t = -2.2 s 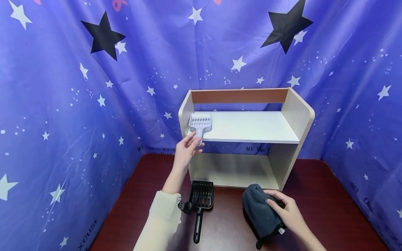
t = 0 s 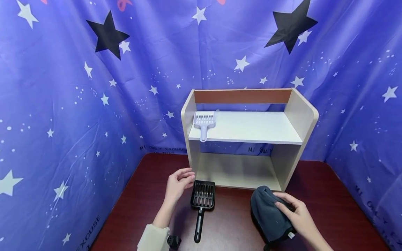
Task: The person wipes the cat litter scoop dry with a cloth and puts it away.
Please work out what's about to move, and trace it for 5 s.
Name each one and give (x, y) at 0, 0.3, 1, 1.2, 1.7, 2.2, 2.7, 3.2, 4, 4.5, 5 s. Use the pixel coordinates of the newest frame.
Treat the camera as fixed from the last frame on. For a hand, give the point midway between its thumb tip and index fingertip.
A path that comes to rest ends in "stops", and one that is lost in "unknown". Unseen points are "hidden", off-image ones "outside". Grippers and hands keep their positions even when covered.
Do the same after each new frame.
black litter scoop: (202, 202) (202, 202) (202, 202) (202, 202) (202, 202) (202, 202) (206, 200) (214, 200) (225, 190) (229, 195) (233, 195)
dark gray cloth: (271, 215) (271, 215) (270, 215) (270, 214) (269, 214) (268, 214) (270, 214) (271, 214) (254, 212) (253, 207) (249, 202)
left hand: (195, 174) (194, 191) (199, 218) (199, 221) (200, 225) (202, 228) (201, 225) (199, 218) (204, 203) (212, 201) (218, 202)
right hand: (277, 200) (277, 200) (276, 200) (276, 200) (274, 199) (274, 200) (275, 200) (277, 199) (253, 197) (253, 188) (252, 185)

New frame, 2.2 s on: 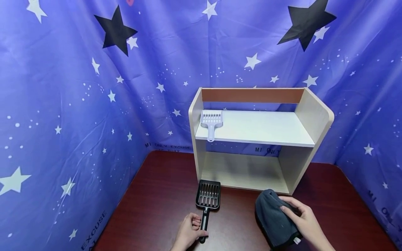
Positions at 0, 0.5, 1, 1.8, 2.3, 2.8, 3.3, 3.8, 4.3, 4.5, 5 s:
black litter scoop: (208, 202) (212, 200) (219, 201) (231, 192) (236, 197) (240, 197) (244, 197) (240, 197) (239, 195) (239, 193) (239, 190)
dark gray cloth: (276, 218) (279, 218) (280, 219) (262, 216) (261, 211) (256, 204) (260, 203) (262, 205) (264, 202) (265, 202) (256, 206)
left hand: (207, 229) (206, 226) (204, 219) (209, 204) (218, 202) (225, 203) (229, 205) (221, 205) (220, 202) (220, 200) (221, 197)
right hand: (283, 203) (284, 204) (286, 203) (261, 200) (261, 191) (260, 188) (267, 185) (274, 186) (271, 186) (269, 187) (263, 187)

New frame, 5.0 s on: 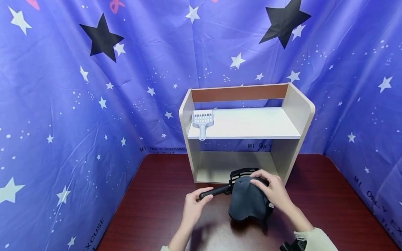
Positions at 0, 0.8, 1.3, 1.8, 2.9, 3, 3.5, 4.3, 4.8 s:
black litter scoop: (232, 185) (236, 188) (238, 190) (236, 189) (228, 190) (228, 190) (230, 193) (230, 197) (228, 196)
dark gray cloth: (249, 199) (248, 198) (253, 198) (255, 197) (263, 192) (265, 190) (261, 182) (240, 182) (241, 185)
left hand: (215, 193) (221, 196) (223, 197) (219, 197) (205, 198) stops
right hand: (255, 180) (255, 178) (263, 178) (266, 178) (275, 173) (276, 171) (268, 168) (245, 180) (250, 182)

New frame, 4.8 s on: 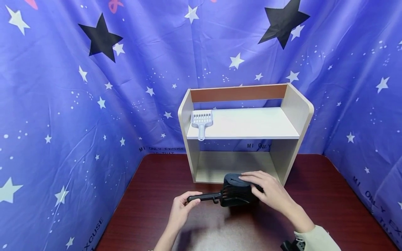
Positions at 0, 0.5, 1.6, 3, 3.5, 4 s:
black litter scoop: (227, 197) (227, 194) (228, 191) (231, 198) (227, 192) (223, 188)
dark gray cloth: (240, 185) (247, 188) (257, 183) (249, 193) (258, 196) (259, 197)
left hand: (204, 198) (202, 196) (202, 195) (205, 196) (201, 192) (197, 190)
right hand: (249, 182) (258, 181) (267, 173) (253, 184) (260, 181) (263, 182)

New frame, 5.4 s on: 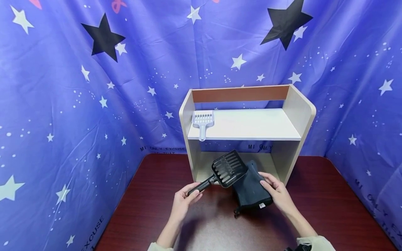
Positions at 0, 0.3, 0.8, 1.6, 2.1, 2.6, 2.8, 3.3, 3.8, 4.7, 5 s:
black litter scoop: (224, 173) (226, 175) (228, 175) (227, 174) (226, 173) (224, 172) (223, 172) (226, 171) (226, 171) (231, 178) (228, 176)
dark gray cloth: (252, 188) (252, 184) (251, 185) (247, 189) (245, 193) (243, 196) (241, 197) (237, 200) (238, 205) (254, 187) (250, 192)
left hand: (202, 188) (209, 196) (215, 199) (217, 199) (217, 198) (216, 198) (216, 197) (220, 198) (220, 198) (223, 205) (222, 204)
right hand: (262, 179) (261, 178) (260, 178) (256, 183) (253, 186) (250, 189) (248, 190) (242, 194) (242, 196) (263, 176) (257, 182)

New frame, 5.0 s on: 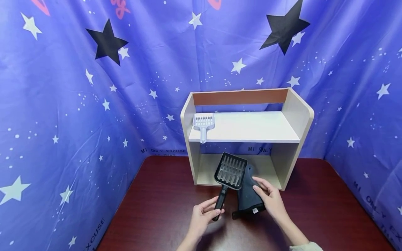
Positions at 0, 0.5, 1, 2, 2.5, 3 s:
black litter scoop: (229, 178) (224, 176) (225, 177) (226, 172) (228, 167) (226, 144)
dark gray cloth: (250, 193) (240, 206) (240, 213) (278, 215) stops
left hand: (222, 205) (221, 202) (221, 203) (221, 200) (221, 196) (221, 169)
right hand: (256, 184) (244, 194) (241, 200) (298, 209) (300, 212) (301, 211)

